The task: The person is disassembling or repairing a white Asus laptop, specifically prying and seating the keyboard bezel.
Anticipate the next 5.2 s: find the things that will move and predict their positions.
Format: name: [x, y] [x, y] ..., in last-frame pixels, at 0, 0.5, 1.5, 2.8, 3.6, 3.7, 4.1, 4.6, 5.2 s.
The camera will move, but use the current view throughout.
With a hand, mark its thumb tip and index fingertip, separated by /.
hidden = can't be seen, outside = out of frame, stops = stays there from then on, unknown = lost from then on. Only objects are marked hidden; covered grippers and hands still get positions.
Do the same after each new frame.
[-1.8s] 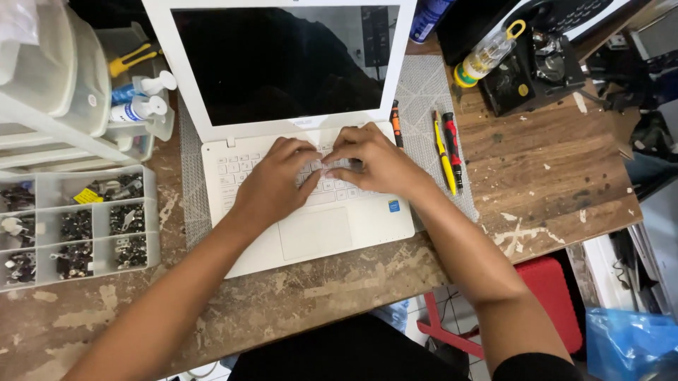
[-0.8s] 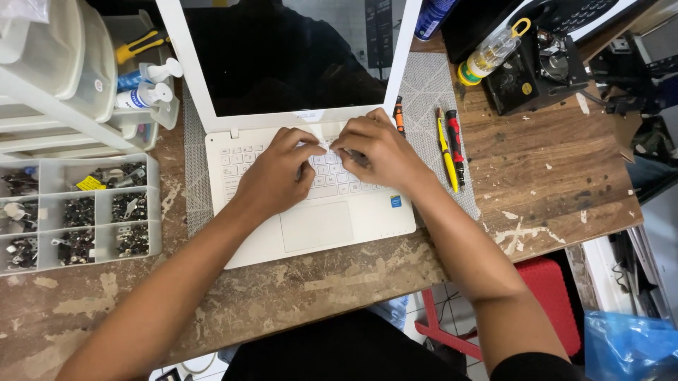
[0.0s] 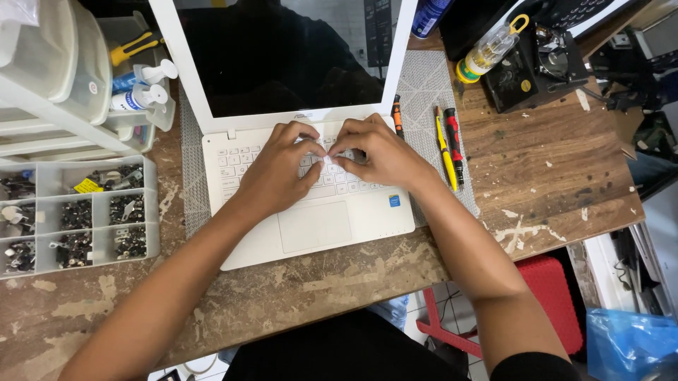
left hand: [315, 167]/[322, 159] [319, 162]/[320, 158] [308, 145]/[312, 143] [309, 154]/[312, 151] [309, 154]/[311, 151] [308, 154]/[310, 151] [306, 155]/[308, 152] [311, 157]/[313, 153] [311, 159]/[315, 154]
right hand: [337, 164]/[330, 158] [338, 163]/[331, 158] [325, 163]/[326, 164] [320, 163]/[322, 162] [320, 161]/[321, 158] [320, 158]/[320, 157] [322, 159]/[320, 156] [330, 164]/[322, 162] [329, 168]/[323, 157]

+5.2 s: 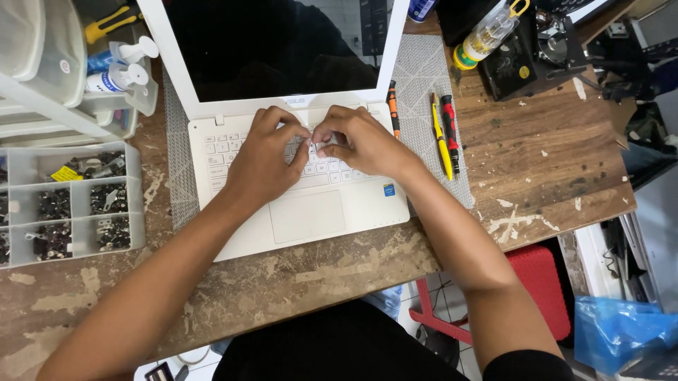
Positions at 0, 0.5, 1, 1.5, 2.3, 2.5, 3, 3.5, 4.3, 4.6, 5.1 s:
white keycap: hidden hidden hidden hidden [320, 129] [325, 136] [334, 126] [335, 124] hidden hidden hidden
left hand: [303, 145]/[307, 141] [304, 148]/[308, 142] [304, 148]/[307, 141] [305, 147]/[308, 141] [299, 151]/[309, 148] [300, 157]/[310, 154] [301, 156]/[311, 152] [296, 155]/[311, 143] stops
right hand: [322, 155]/[316, 144] [323, 151]/[316, 141] [319, 152]/[316, 146] [320, 146]/[323, 147] [328, 130]/[317, 120] [330, 136]/[322, 115] [341, 124]/[329, 111] [344, 128]/[333, 115] [321, 149]/[309, 141] [316, 145]/[308, 134] [328, 145]/[318, 143]

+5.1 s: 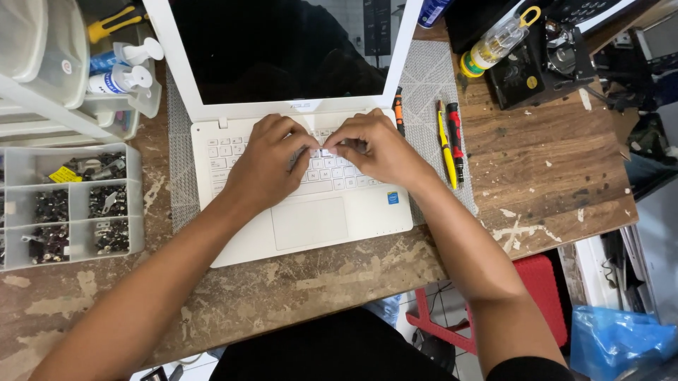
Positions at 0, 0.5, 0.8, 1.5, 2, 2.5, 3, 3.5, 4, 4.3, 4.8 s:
white keycap: hidden hidden hidden hidden hidden hidden hidden [316, 132] [302, 125] stops
left hand: [305, 152]/[313, 150] [304, 153]/[314, 150] [306, 157]/[317, 158] [301, 154]/[314, 146] [251, 120]/[273, 98] [247, 103]/[269, 90] [278, 132]/[301, 125] [291, 155]/[309, 137] [291, 142]/[299, 133] [289, 139]/[297, 127] [301, 159]/[301, 147]
right hand: [334, 152]/[324, 151] [338, 142]/[327, 140] [335, 151]/[326, 146] [331, 151]/[323, 145] [329, 158]/[324, 154] [336, 133]/[332, 128] [357, 109]/[345, 99] [351, 127]/[339, 121] [350, 127]/[338, 121] [345, 130]/[334, 124] [365, 120]/[357, 115]

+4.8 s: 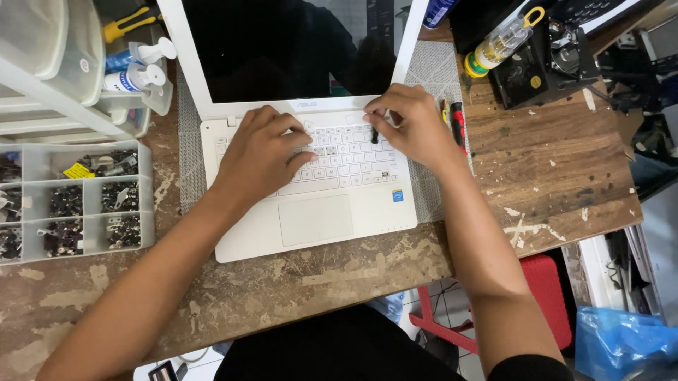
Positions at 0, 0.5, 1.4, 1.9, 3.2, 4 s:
left hand: [307, 156]/[307, 145] [307, 155]/[325, 132] [298, 136]/[308, 107] [289, 163]/[295, 143] [296, 159]/[294, 157] [268, 120]/[277, 113]
right hand: [370, 118]/[362, 112] [348, 136]/[340, 133] [324, 158]/[317, 153] [320, 161]/[312, 154] [339, 126]/[333, 124] [336, 129]/[331, 127]

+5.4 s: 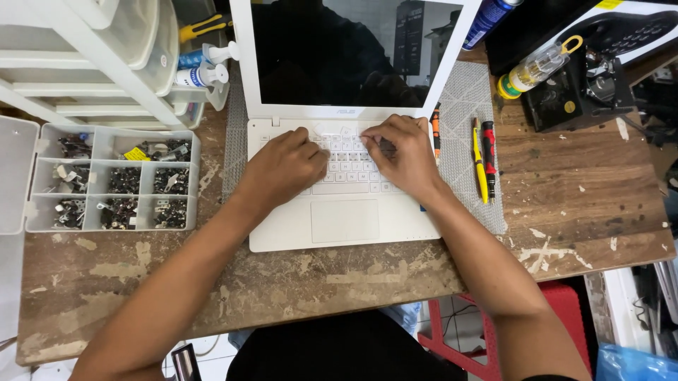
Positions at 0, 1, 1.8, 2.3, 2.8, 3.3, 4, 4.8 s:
left hand: [322, 164]/[316, 158] [304, 161]/[305, 151] [307, 161]/[310, 147] [309, 160]/[309, 143] [309, 161]/[307, 156] [307, 153]/[302, 152] [291, 160]/[296, 144] [297, 159]/[295, 154]
right hand: [368, 139]/[364, 137] [367, 140]/[364, 138] [366, 140]/[363, 138] [367, 141]/[362, 138] [360, 150]/[356, 146] [351, 162]/[345, 157] stops

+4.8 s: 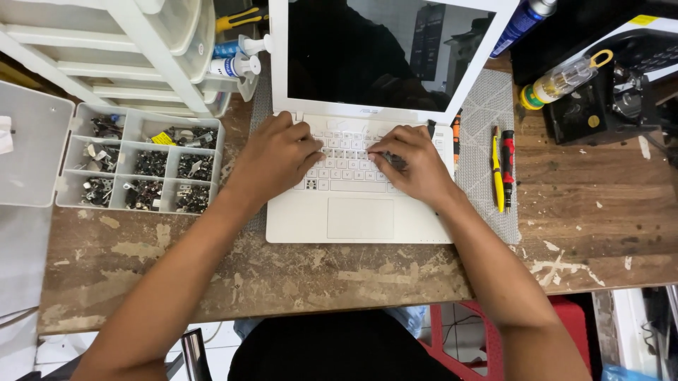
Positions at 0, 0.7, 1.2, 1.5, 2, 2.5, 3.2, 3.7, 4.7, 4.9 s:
white keycap: [321, 152] [320, 141] [317, 122] stops
left hand: [318, 155]/[316, 149] [316, 149]/[312, 148] [311, 113]/[319, 107] [296, 133]/[305, 126] [304, 156]/[304, 145] [306, 157]/[303, 153] [297, 138]/[302, 133] [288, 156]/[292, 147] [310, 157]/[313, 147] [305, 169]/[308, 155]

